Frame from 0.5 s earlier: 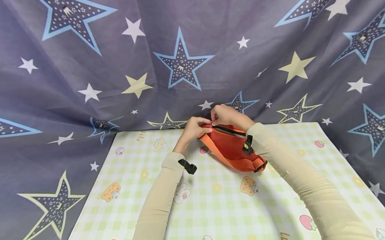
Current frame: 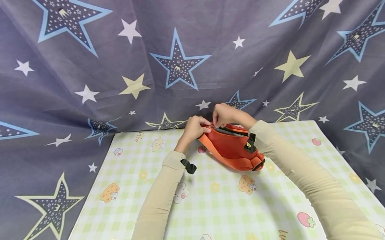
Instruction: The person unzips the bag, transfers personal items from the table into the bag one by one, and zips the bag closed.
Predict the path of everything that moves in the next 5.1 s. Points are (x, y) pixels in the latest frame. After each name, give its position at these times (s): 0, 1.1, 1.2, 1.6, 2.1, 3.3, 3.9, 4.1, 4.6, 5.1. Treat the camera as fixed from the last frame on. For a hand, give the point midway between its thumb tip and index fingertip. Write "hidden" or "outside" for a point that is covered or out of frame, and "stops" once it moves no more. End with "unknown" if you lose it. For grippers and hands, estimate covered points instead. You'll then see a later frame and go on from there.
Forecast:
left hand: (207, 127) (206, 127) (206, 127) (206, 128) (206, 128) (205, 128) (202, 126) (202, 126) (201, 129) (198, 127)
right hand: (210, 126) (235, 131) (237, 131) (247, 133) (260, 135) (266, 137) (257, 138) (256, 142) (259, 143) (256, 132)

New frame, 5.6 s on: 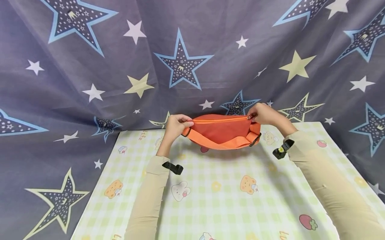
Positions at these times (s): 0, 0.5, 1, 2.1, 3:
orange waist bag: (221, 131) (211, 128) (214, 130) (214, 131) hidden
right hand: (244, 120) (234, 116) stops

